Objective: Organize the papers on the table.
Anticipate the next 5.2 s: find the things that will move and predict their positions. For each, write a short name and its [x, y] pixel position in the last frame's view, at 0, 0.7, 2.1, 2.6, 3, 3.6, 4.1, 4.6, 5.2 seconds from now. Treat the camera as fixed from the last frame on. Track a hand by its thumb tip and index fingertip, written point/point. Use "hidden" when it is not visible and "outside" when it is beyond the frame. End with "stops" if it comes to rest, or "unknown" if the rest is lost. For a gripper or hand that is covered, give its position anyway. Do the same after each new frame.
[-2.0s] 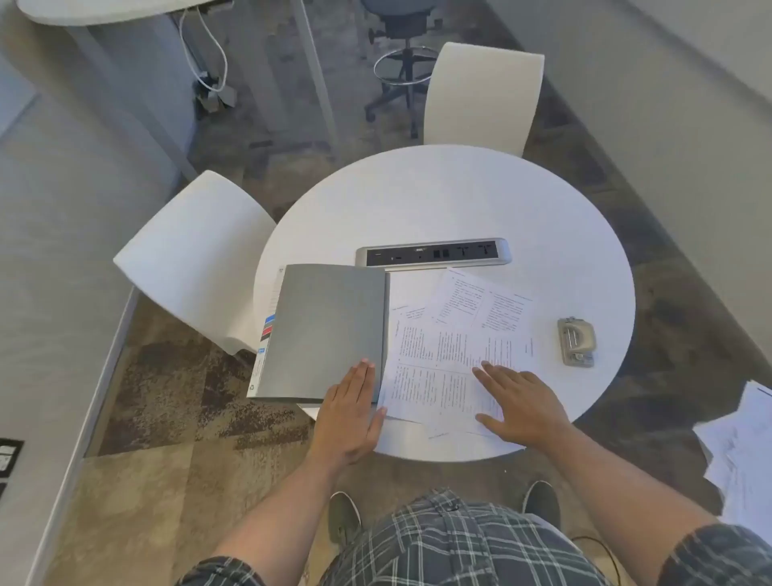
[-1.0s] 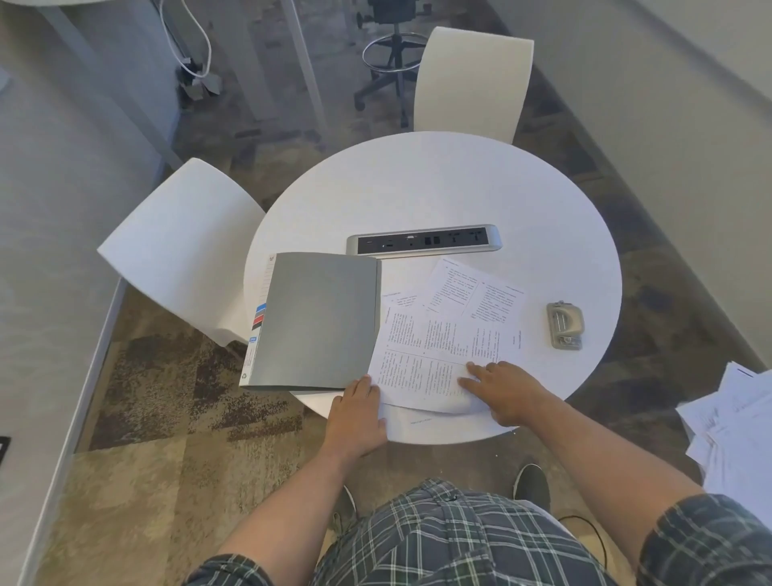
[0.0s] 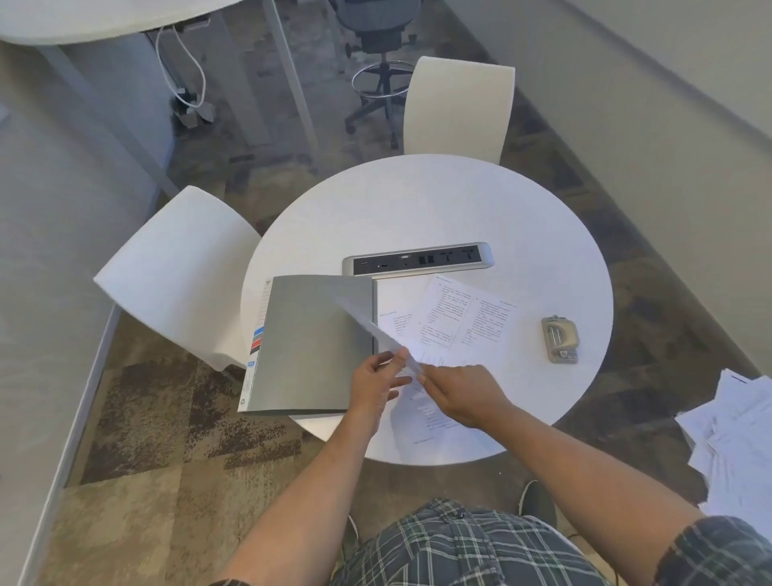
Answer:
printed paper sheet: [384, 338] [407, 346] [369, 375] [367, 375] [367, 370] [356, 363] [370, 361] [320, 324] [315, 339]
printed paper sheet: [458, 331] [458, 331] [456, 337] [456, 332] [457, 329] [457, 325] [456, 304] [367, 359] [374, 380]
left hand: [406, 348]/[402, 356] [394, 365]/[404, 365] [325, 382]/[333, 389] [323, 380]/[332, 387] [322, 377]/[330, 384] [319, 375]/[327, 380] [331, 372]/[319, 338] [319, 335]/[355, 361] [332, 377]/[330, 370]
right hand: [422, 379]/[414, 355] [409, 383]/[404, 376] [454, 416]/[458, 380] [471, 396]/[447, 366] [474, 384]/[458, 363] [481, 362]/[486, 366] [460, 343]/[454, 330] [450, 392]/[431, 392] [473, 372]/[497, 361]

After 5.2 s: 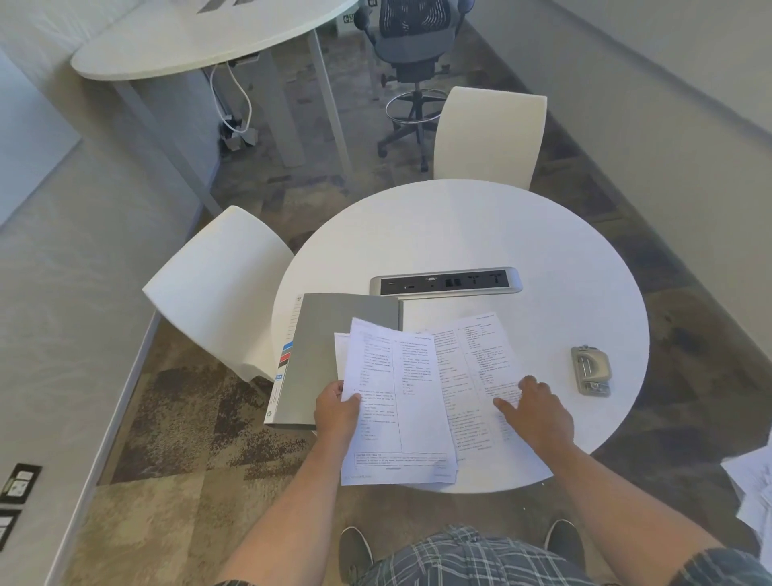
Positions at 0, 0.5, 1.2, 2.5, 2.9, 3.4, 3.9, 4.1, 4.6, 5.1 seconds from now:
printed paper sheet: [341, 356] hidden hidden [367, 348] hidden hidden hidden hidden hidden hidden
printed paper sheet: [398, 402] [401, 404] [401, 403] [378, 384] hidden hidden hidden hidden hidden hidden
printed paper sheet: [475, 387] [477, 381] [469, 370] [437, 372] [441, 365] [436, 362] [438, 350] [440, 350] [449, 359] [448, 367]
left hand: [356, 395]/[354, 388] [360, 392]/[340, 376] [360, 394]/[354, 384] [373, 380]/[381, 378] [391, 377]/[399, 371] [414, 373]/[406, 364] [426, 376]/[416, 355] [423, 379]/[413, 358] [410, 372]/[411, 368] [406, 361]/[408, 367]
right hand: [498, 400]/[523, 390] [506, 420]/[531, 406] [505, 408]/[512, 397] [477, 389]/[474, 391] [475, 368]/[486, 365] [472, 387]/[475, 358] [469, 369]/[471, 349] [469, 374]/[476, 353] [479, 374]/[486, 360] [480, 363]/[506, 344]

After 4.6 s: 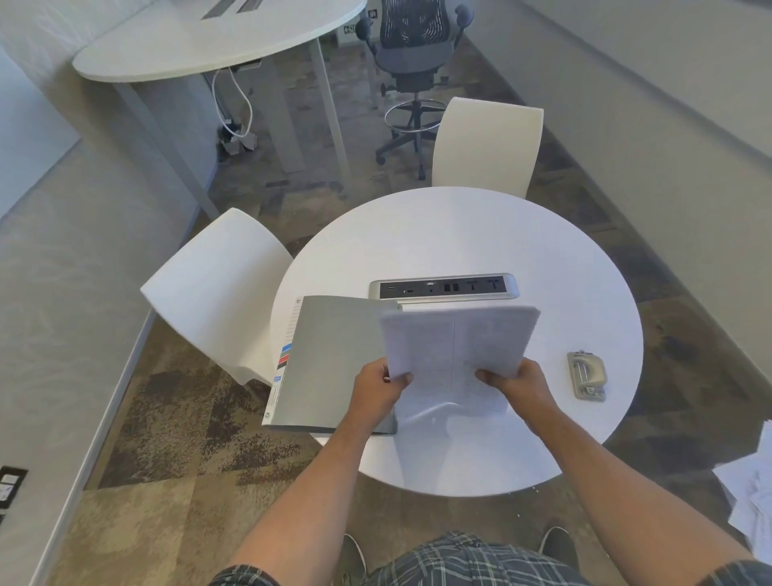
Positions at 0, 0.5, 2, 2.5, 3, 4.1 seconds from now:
left hand: [410, 374]/[411, 370] [406, 362]/[408, 369] [427, 366]/[419, 350] [434, 360]/[426, 340] [435, 370]/[430, 360] [433, 366]/[424, 352]
right hand: [478, 376]/[485, 362] [479, 365]/[504, 347] [496, 359]/[492, 340] [487, 367]/[490, 346] [488, 373]/[488, 364] [494, 301]/[508, 285]

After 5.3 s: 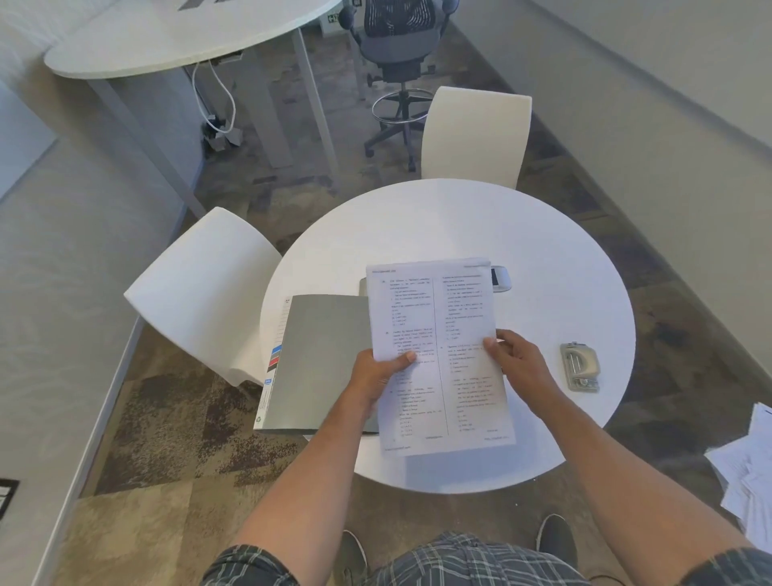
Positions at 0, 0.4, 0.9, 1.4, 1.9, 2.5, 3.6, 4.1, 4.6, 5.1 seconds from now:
printed paper sheet: [438, 355] [440, 357] [441, 353] [437, 353] [437, 356] [432, 356] [457, 350] [451, 358] [437, 346] [469, 364]
left hand: [417, 359]/[412, 349] [423, 357]/[416, 348] [422, 358]/[417, 346] [418, 356]/[413, 344] [419, 355]/[414, 347] [429, 325]/[443, 326] [421, 364]/[416, 349] [418, 347]/[421, 348] [447, 350]/[446, 349] [421, 369]/[418, 369]
right hand: [487, 339]/[481, 335] [487, 338]/[492, 314] [498, 324]/[485, 330] [495, 323]/[485, 337] [482, 334]/[493, 324] [446, 324]/[431, 327] [492, 359]/[491, 341] [468, 345]/[477, 325] [461, 343]/[453, 334] [500, 343]/[495, 330]

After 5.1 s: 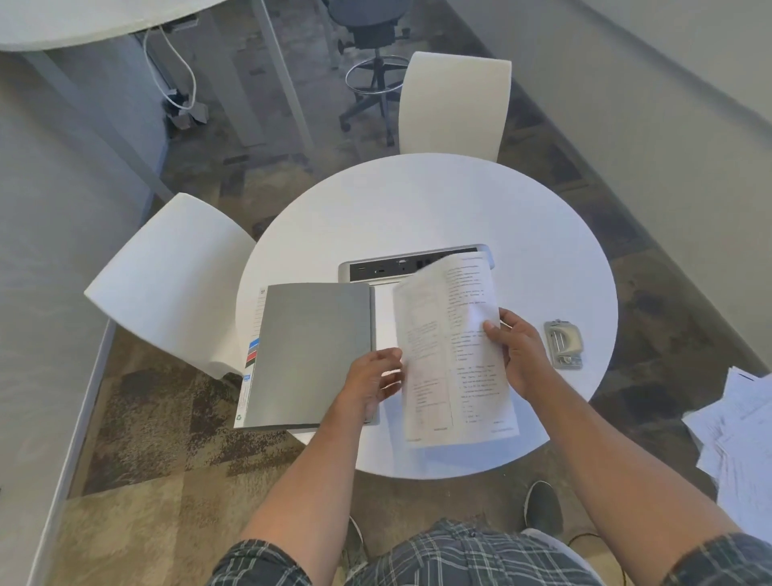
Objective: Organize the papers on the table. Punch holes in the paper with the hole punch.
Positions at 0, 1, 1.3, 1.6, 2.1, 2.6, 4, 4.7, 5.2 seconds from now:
printed paper sheet: [452, 350] [454, 368] [452, 366] [452, 367] [451, 367] [444, 364] [448, 360] stops
metal hole punch: [563, 344] [563, 344] [563, 344] [562, 339] [537, 345] [512, 349] [504, 354] stops
left hand: [404, 357]/[401, 357] [404, 368]/[404, 358] [404, 367]/[402, 353] [405, 370]/[403, 367] [403, 371]/[402, 368] [392, 370]/[393, 368] [400, 368]/[398, 366] stops
right hand: [483, 327]/[478, 314] [498, 354]/[492, 346] [505, 354]/[499, 349] [566, 332]/[588, 322] [553, 337]/[553, 335] [524, 339]/[528, 338] [513, 346]/[513, 356] [507, 346]/[515, 362] [506, 345]/[531, 367]

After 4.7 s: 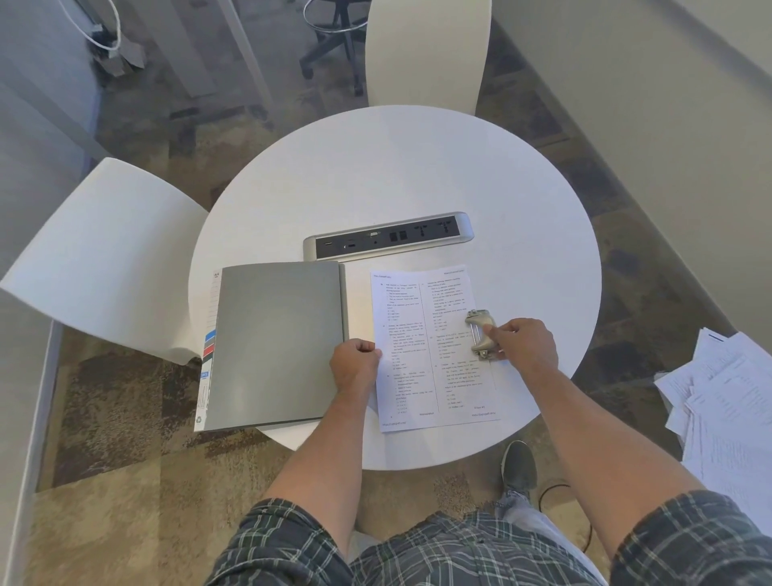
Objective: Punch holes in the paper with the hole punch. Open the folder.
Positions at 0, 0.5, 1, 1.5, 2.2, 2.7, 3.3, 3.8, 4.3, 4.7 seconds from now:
printed paper sheet: [432, 347] [430, 347] [431, 347] [432, 347] [429, 347] [432, 347] [440, 345] [467, 344] stops
metal hole punch: [485, 335] [483, 334] [482, 334] [483, 335] [505, 327] [543, 314] stops
left hand: [378, 355]/[378, 353] [378, 356]/[375, 351] [379, 356]/[375, 351] [379, 356]/[375, 352] [377, 356]/[374, 352] [377, 355]/[375, 353] [392, 356]/[392, 352] [416, 355]/[418, 347] [414, 363]/[415, 360] [354, 377]/[347, 366]
right hand: [488, 328]/[496, 343] [487, 326]/[513, 348] [493, 330]/[514, 336] [486, 328]/[516, 337] [515, 316]/[522, 323] [571, 311]/[569, 316] [495, 370]/[490, 358] [496, 365]/[493, 346] [497, 362]/[494, 350] [399, 382]/[396, 360]

